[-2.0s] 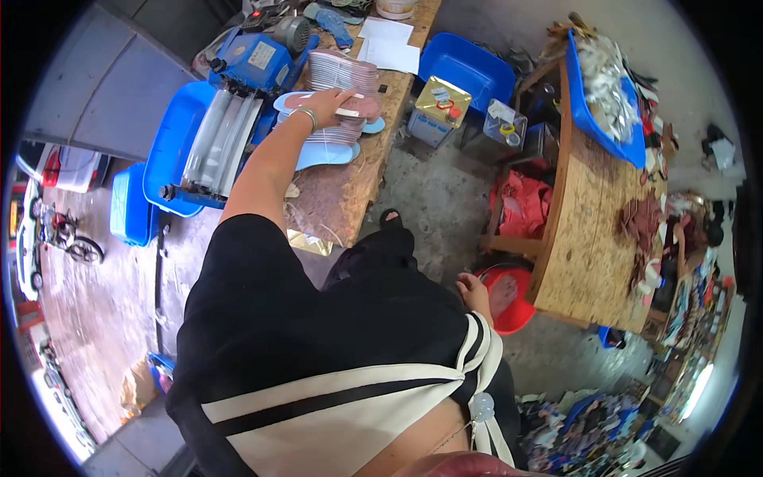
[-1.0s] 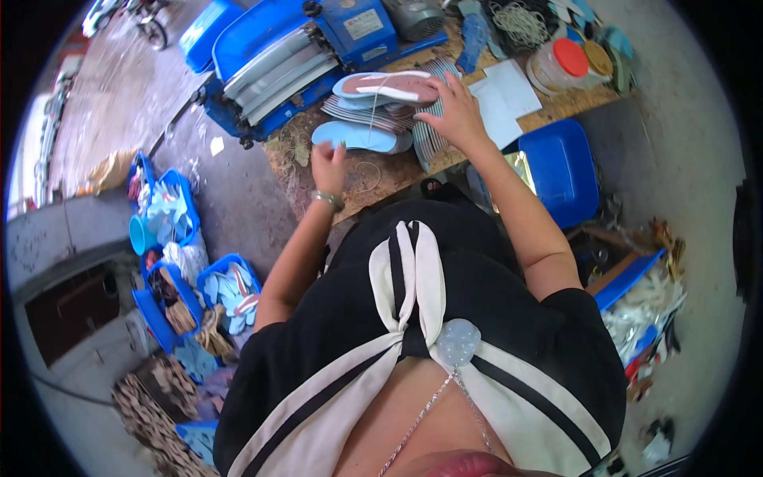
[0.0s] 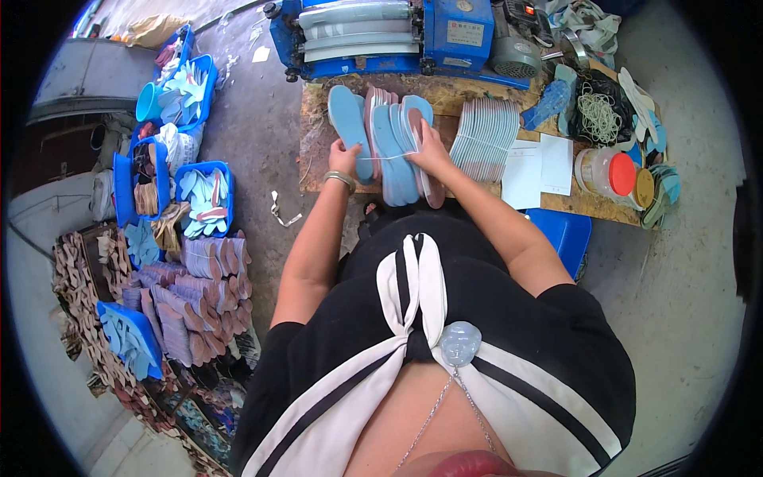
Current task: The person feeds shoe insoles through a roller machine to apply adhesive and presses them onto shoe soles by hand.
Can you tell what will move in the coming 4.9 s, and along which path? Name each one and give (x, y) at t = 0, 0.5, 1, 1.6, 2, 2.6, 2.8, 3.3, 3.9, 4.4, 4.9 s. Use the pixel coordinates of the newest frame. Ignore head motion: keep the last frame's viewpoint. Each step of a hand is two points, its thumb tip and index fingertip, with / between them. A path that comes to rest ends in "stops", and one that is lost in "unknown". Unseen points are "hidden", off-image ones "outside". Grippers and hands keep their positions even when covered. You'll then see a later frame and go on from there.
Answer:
tied bundle of blue and pink insoles: (399, 145) (397, 143) (369, 136) stops
stack of light blue insoles: (351, 129) (283, 126) (330, 120) (330, 103) (314, 120) (323, 121) (320, 122) (318, 127) stops
light blue insole: hidden hidden hidden (241, 87) (326, 50) (261, 6) (261, 6) (261, 6) hidden hidden hidden
light blue insole: hidden hidden hidden hidden hidden (314, 102) (336, 79) (351, 66) (360, 52) (355, 19) (355, 19)
light blue insole: hidden hidden hidden hidden hidden hidden hidden hidden hidden (307, 117) (353, 70)
left hand: (361, 144)/(350, 136) (306, 129)/(299, 122) (327, 132)/(350, 117) (332, 117)/(331, 106) (303, 130)/(311, 117) (313, 125)/(325, 115) (311, 129)/(325, 120) (312, 138)/(310, 123) (317, 140)/(315, 126) (317, 134)/(315, 120) (311, 137)/(320, 125)
right hand: (409, 153)/(426, 115) (410, 155)/(425, 115) (380, 154)/(371, 140) (360, 133)/(362, 129) (381, 78)/(381, 75) (364, 133)/(361, 130) (374, 111)/(371, 108) (376, 97)/(372, 96) (379, 84)/(376, 80) (351, 141)/(349, 137) (372, 103)/(368, 100)

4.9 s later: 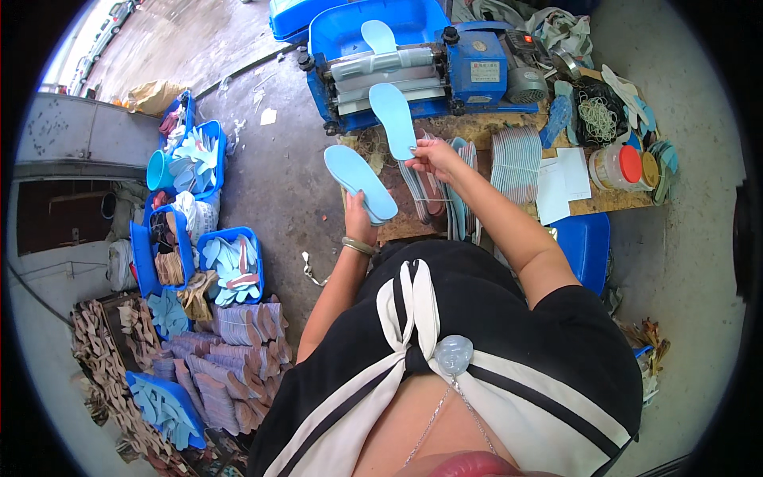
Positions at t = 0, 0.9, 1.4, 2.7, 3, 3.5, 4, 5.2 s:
light blue insole: (393, 120) (390, 101) (385, 70) hidden hidden hidden hidden hidden
light blue insole: hidden hidden hidden (393, 121) (391, 119) (386, 127) (388, 120) (371, 60)
left hand: (360, 192)/(364, 180) (363, 197)/(351, 184) (371, 189)/(360, 176) (367, 196)/(350, 179) (369, 199)/(353, 182) (365, 201)/(349, 186) (366, 201)/(353, 185) (370, 193)/(363, 177)
right hand: (411, 150)/(405, 148) (405, 128)/(398, 125) (404, 182)/(397, 179) (411, 156)/(405, 151) (407, 148)/(400, 143) (404, 158)/(397, 153) (406, 150)/(400, 145) (395, 209)/(392, 207)

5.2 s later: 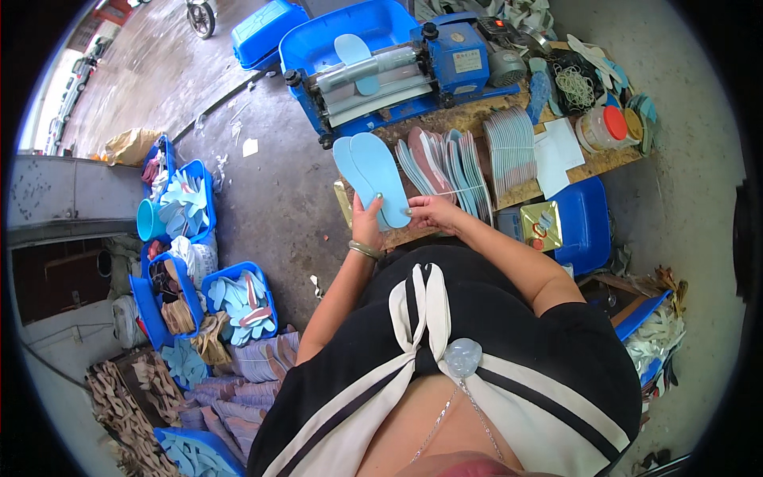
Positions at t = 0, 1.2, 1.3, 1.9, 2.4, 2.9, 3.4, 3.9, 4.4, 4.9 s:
light blue insole: (381, 178) (402, 155) (405, 156) (405, 125) (381, 98) (381, 98) (381, 98) hidden hidden hidden
light blue insole: hidden (373, 195) (374, 197) (387, 209) (387, 217) (407, 183) (417, 155) (412, 155) (407, 119) (401, 152)
left hand: (380, 198)/(370, 183) (405, 212)/(383, 200) (409, 210)/(385, 199) (418, 217)/(397, 208) (409, 225)/(394, 216) (418, 199)/(411, 187) (410, 208)/(407, 201) (416, 203)/(418, 195) stops
right hand: (408, 209)/(403, 208) (421, 183)/(416, 180) (423, 188)/(418, 186) (420, 152)/(413, 151) (399, 138)/(393, 138) (449, 204)/(438, 207) (449, 185)/(439, 185) (443, 185)/(433, 185) (431, 146)/(423, 146) (428, 177)/(421, 179)

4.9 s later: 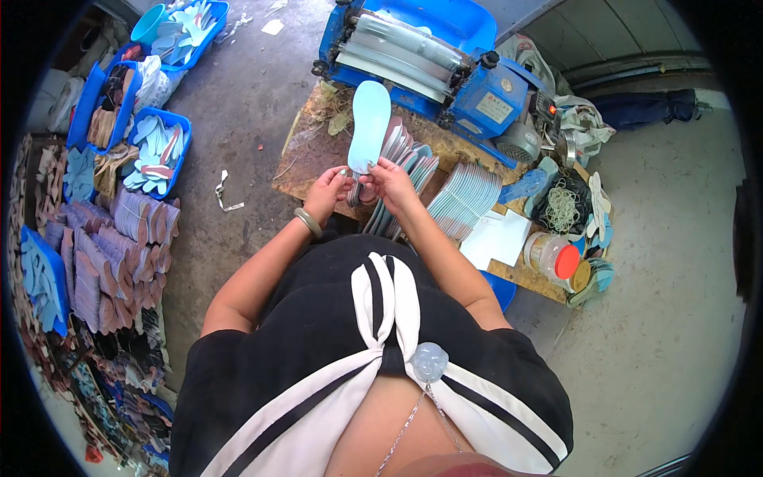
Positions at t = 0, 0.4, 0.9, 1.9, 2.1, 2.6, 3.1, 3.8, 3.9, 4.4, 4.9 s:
tied bundle of blue and pink insoles: (402, 167) (402, 167) (402, 167) (402, 167) (405, 182) (413, 173) (436, 182) (407, 162) stops
light blue insole: (368, 126) (372, 120) (352, 125) (406, 70) hidden hidden hidden hidden hidden hidden hidden
small stack of light blue insoles: hidden hidden hidden hidden hidden (396, 163) (402, 143) (364, 133) (350, 134) (255, 192) (248, 249)
left hand: (342, 175)/(348, 170) (337, 175)/(344, 170) (337, 175)/(341, 165) (387, 197)/(378, 175) (390, 192)/(383, 172) (400, 147)/(400, 146) (397, 139)/(396, 135) (364, 136)/(381, 140) (346, 134)/(372, 140) (255, 196)/(265, 194) (249, 249)/(252, 246)
right hand: (371, 165)/(364, 161) (372, 161)/(365, 156) (355, 171)/(348, 166) (444, 195)/(448, 186) (403, 202)/(435, 186) (413, 162)/(449, 151) (461, 174)/(485, 167) (385, 176)/(375, 166) (374, 173)/(364, 172) (507, 85)/(512, 64) (496, 72)/(497, 68)

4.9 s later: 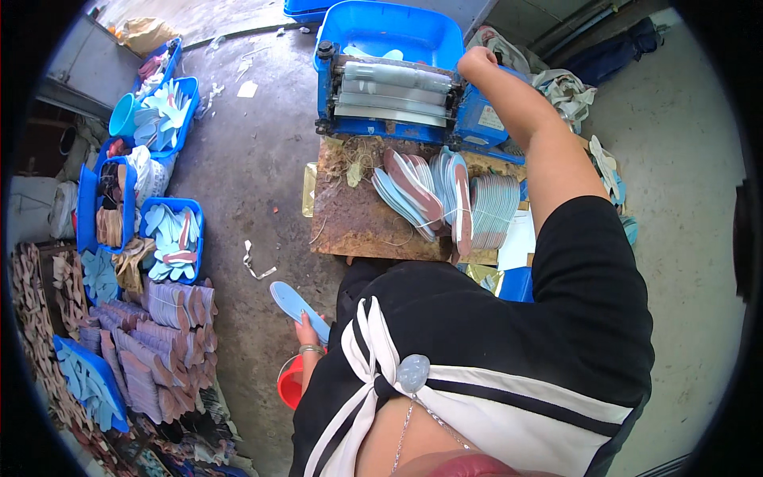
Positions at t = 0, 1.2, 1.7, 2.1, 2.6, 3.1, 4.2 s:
small stack of light blue insoles: (300, 312) (301, 306) (283, 284) (340, 197) (349, 229) (351, 217) hidden
light blue insole: hidden hidden hidden (363, 197) (404, 124) (407, 88) hidden
left hand: (302, 312)/(304, 308) (303, 307)/(304, 304) (282, 288)/(292, 277) (353, 210)/(352, 203) (346, 233)/(363, 222) (360, 229)/(354, 215) (366, 218)/(362, 212)
right hand: (481, 80)/(481, 75) (483, 78)/(482, 73) (474, 79)/(473, 75) (387, 241)/(377, 235) (402, 146)/(396, 141) (400, 191)/(390, 186) (405, 215)/(395, 198)

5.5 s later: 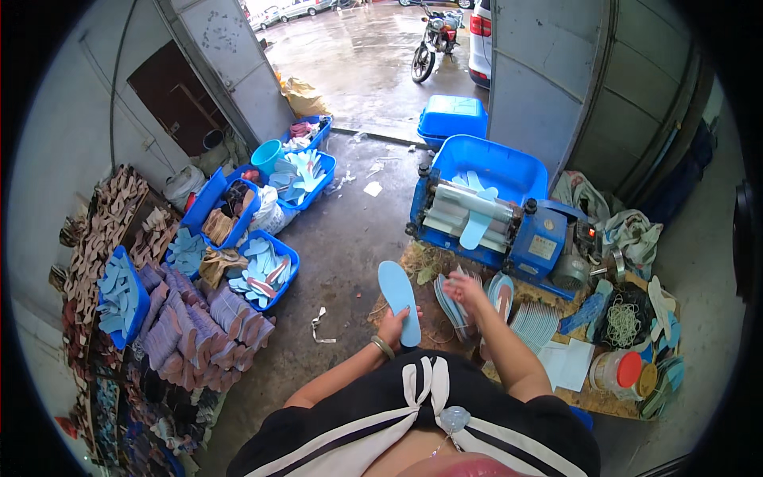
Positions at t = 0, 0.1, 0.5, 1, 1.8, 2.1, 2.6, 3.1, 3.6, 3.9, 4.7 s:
light blue insole: (399, 302) (396, 301) (408, 304) (465, 261) (468, 234) (476, 221) (476, 221) hidden hidden hidden hidden
small stack of light blue insoles: hidden hidden hidden hidden hidden hidden (449, 302) (441, 299) (419, 289) (415, 286) (422, 293)
pink-backed blue insoles: hidden hidden hidden hidden hidden hidden hidden (457, 290) (454, 279) (470, 251) (477, 288)
left hand: (407, 310)/(409, 305) (406, 309)/(409, 304) (413, 312)/(414, 304) (405, 314)/(404, 307) (407, 307)/(410, 302) (415, 306)/(418, 304) (438, 310)/(440, 306) (449, 311)/(452, 318) (424, 296)/(430, 300) (418, 287)/(429, 286) (421, 298)/(429, 305)
right hand: (452, 281)/(450, 275) (442, 298)/(436, 295) (427, 334)/(418, 329) (457, 291)/(454, 285) (462, 258)/(459, 254) (491, 257)/(491, 250) (482, 313)/(512, 297) (460, 319)/(465, 302) (473, 293)/(475, 283) (470, 277)/(467, 263) (471, 322)/(482, 312)

